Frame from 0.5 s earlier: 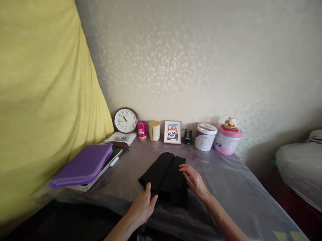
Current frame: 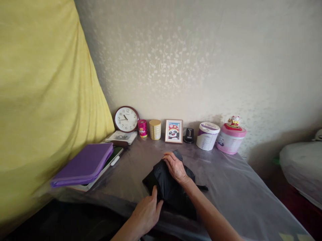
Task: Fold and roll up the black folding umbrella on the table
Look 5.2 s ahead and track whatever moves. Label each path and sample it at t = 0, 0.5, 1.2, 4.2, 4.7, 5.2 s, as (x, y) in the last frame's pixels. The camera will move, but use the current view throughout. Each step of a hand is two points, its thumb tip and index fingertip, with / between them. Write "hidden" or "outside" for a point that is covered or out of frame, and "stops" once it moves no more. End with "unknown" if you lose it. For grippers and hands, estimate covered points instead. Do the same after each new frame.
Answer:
black folding umbrella: (170, 183) (168, 183) (167, 181) (189, 181) (191, 182) (191, 185)
left hand: (161, 199)/(156, 187) (158, 201)/(152, 183) (159, 203)/(161, 184) (176, 197)/(175, 187) (172, 199)/(165, 179) (169, 200)/(163, 181)
right hand: (166, 159)/(162, 159) (159, 163)/(158, 164) (160, 169)/(158, 168) (199, 186)/(195, 184) (214, 171)/(207, 165) (197, 166)/(191, 165)

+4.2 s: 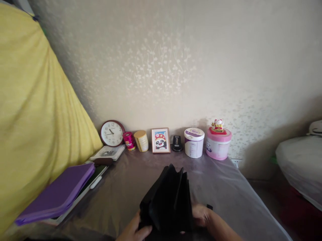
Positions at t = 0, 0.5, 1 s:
black folding umbrella: (168, 201) (166, 204) (166, 208)
left hand: (150, 225)/(152, 210) (146, 227)/(142, 201) (144, 228)/(141, 203)
right hand: (179, 207)/(175, 203) (189, 189)/(182, 182) (171, 185)/(164, 184)

